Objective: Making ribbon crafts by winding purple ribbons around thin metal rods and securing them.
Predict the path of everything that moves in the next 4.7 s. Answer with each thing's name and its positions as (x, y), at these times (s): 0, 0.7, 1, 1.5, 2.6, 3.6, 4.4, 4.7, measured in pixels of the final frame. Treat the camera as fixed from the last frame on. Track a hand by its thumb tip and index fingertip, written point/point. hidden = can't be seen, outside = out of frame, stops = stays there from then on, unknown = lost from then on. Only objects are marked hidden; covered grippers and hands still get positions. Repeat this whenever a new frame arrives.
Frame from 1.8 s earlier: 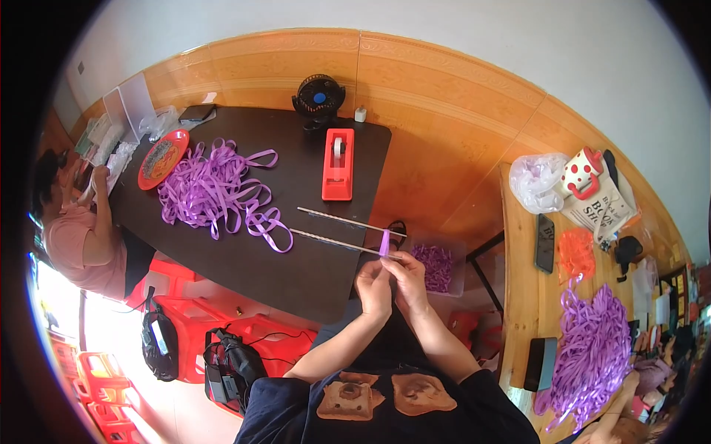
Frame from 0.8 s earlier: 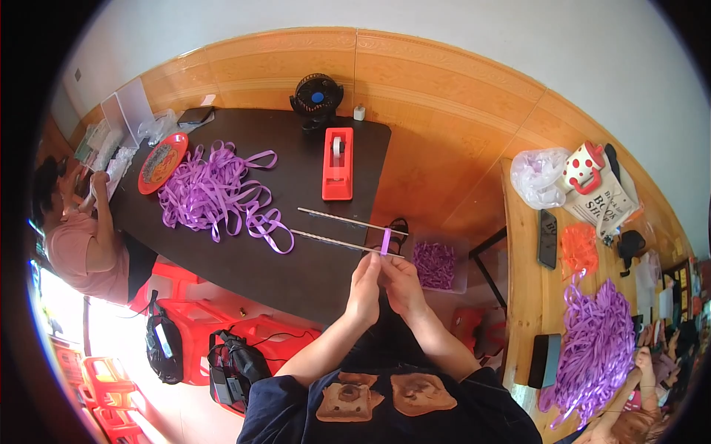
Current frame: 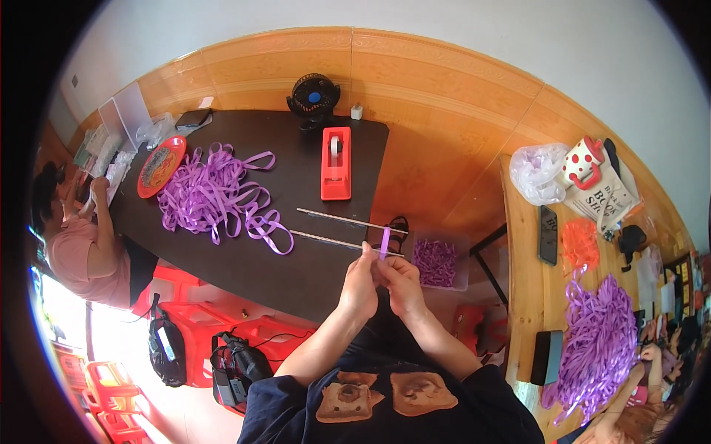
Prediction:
left hand: (363, 245)/(381, 257) (366, 248)/(385, 258) (367, 249)/(385, 258) (358, 244)/(390, 254) (361, 241)/(398, 253) (358, 245)/(394, 256) stops
right hand: (382, 262)/(379, 267) (383, 262)/(381, 267) (383, 263)/(382, 268) (410, 258)/(407, 260) (339, 184)/(345, 191) (393, 244)/(396, 244) (386, 243)/(396, 245) (385, 244)/(398, 246)

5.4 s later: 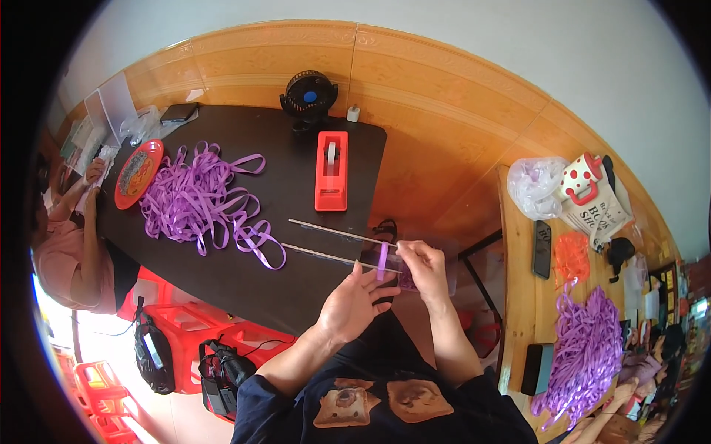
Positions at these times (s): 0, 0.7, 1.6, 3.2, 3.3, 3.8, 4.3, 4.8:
purple satin ribbon: (382, 262) (381, 262) (383, 263) (380, 264) (379, 264) (381, 261) (382, 260) (438, 258)
left hand: (355, 263)/(390, 271) (353, 266)/(388, 273) (354, 265)/(390, 271) (350, 263)/(388, 272) (350, 263)/(388, 272) (352, 265)/(389, 273) (377, 285)/(396, 279) (278, 272)/(273, 262)
right hand: (400, 249)/(399, 254) (378, 262)/(374, 264) (390, 257)/(386, 235) (382, 252)/(379, 226) (384, 254)/(379, 227) (379, 254)/(366, 238) (401, 246)/(385, 228) (451, 244)/(447, 238)

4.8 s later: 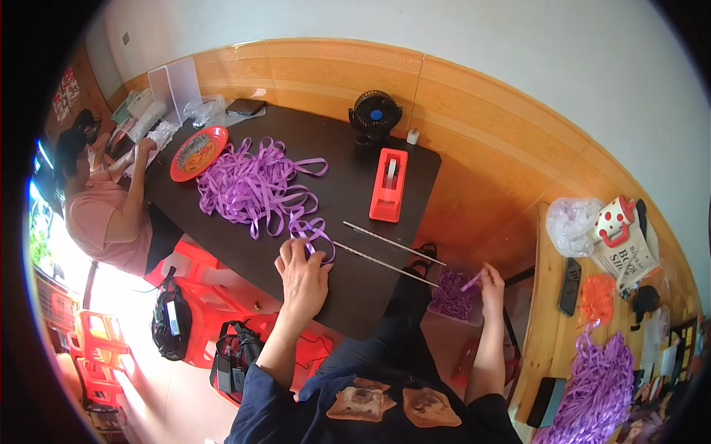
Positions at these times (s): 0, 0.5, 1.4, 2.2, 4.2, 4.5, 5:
purple satin ribbon: (312, 235) (401, 314) (414, 333) (425, 329) (404, 313) stops
left hand: (325, 266)/(322, 256) (392, 318)/(395, 311) (429, 323)/(440, 301) (429, 329)/(432, 319) (394, 340)/(392, 338) (391, 345)/(390, 343) (380, 353)/(381, 351)
right hand: (485, 270)/(483, 265) (402, 312)/(392, 301) (470, 341)/(450, 337) (445, 314)/(447, 306) (383, 363)/(379, 361) (377, 371)/(375, 365) (384, 360)/(381, 364)

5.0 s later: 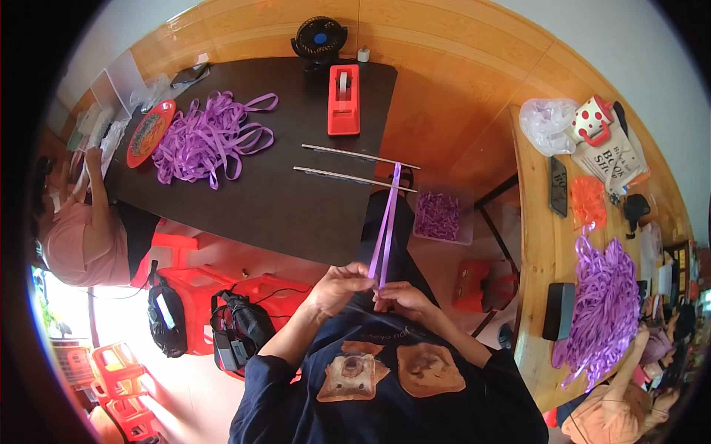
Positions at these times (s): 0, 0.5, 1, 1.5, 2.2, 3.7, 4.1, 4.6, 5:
purple satin ribbon: (386, 231) (384, 235) (385, 234) (386, 237) (390, 224) (399, 153) (394, 174) (394, 203) (395, 207)
left hand: (370, 281)/(371, 279) (374, 280)/(372, 279) (373, 303)/(369, 301) (381, 261)/(380, 255) (381, 260)/(389, 260) (397, 199)/(402, 189) (396, 181)/(397, 172) (394, 220)/(400, 219) (391, 232)/(398, 230)
right hand: (378, 291)/(376, 297) (371, 303)/(373, 305) (371, 308)/(370, 308) (370, 313)/(371, 314) (407, 223)/(405, 212) (402, 135)/(397, 142) (392, 176)/(388, 181) (402, 234)/(400, 245) (403, 260)/(403, 248)

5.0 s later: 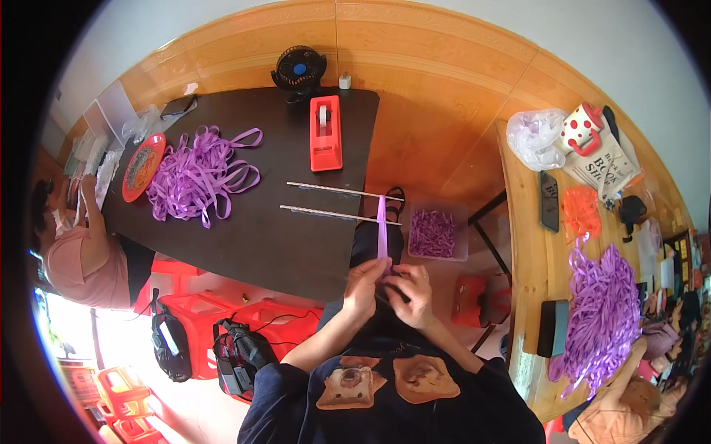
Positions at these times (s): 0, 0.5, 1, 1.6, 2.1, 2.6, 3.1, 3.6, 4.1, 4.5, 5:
purple satin ribbon: (382, 236) (379, 245) (377, 241) (378, 241) (379, 239) (379, 242) (386, 193) (384, 215) stops
left hand: (381, 262)/(387, 259) (377, 274)/(383, 267) (375, 280)/(381, 279) (375, 281)/(379, 280) (375, 287)/(380, 287) (374, 296)/(381, 290) (385, 237)/(385, 224) (385, 207)/(391, 202) (384, 216)/(388, 212) (382, 230)/(387, 222) (358, 221)/(378, 229)
right hand: (393, 288)/(392, 277) (378, 311)/(374, 295) (378, 311)/(374, 290) (379, 310)/(373, 290) (387, 271)/(378, 257) (381, 263)/(377, 251) (383, 180)/(386, 187) (389, 207)/(386, 210) (385, 234)/(384, 224) (382, 236)/(376, 235) (380, 235)/(374, 240)

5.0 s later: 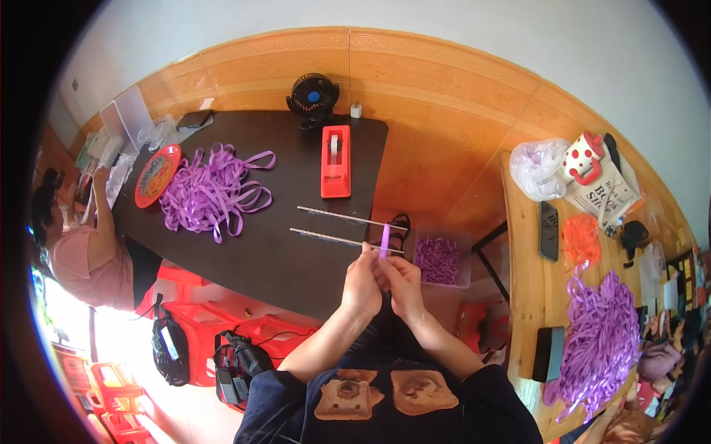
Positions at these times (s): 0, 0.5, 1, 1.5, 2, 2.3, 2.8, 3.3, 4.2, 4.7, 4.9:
left hand: (364, 247)/(382, 255) (368, 250)/(381, 257) (365, 247)/(386, 254) (360, 241)/(395, 248) stops
right hand: (384, 261)/(378, 265) (382, 260)/(379, 265) (385, 261)/(381, 265) (374, 182)/(372, 183) (339, 160)/(340, 167) (338, 188)/(341, 195) (357, 202)/(361, 204) (394, 237)/(399, 243) (388, 240)/(399, 244) (384, 241)/(397, 237) (384, 239)/(396, 239)

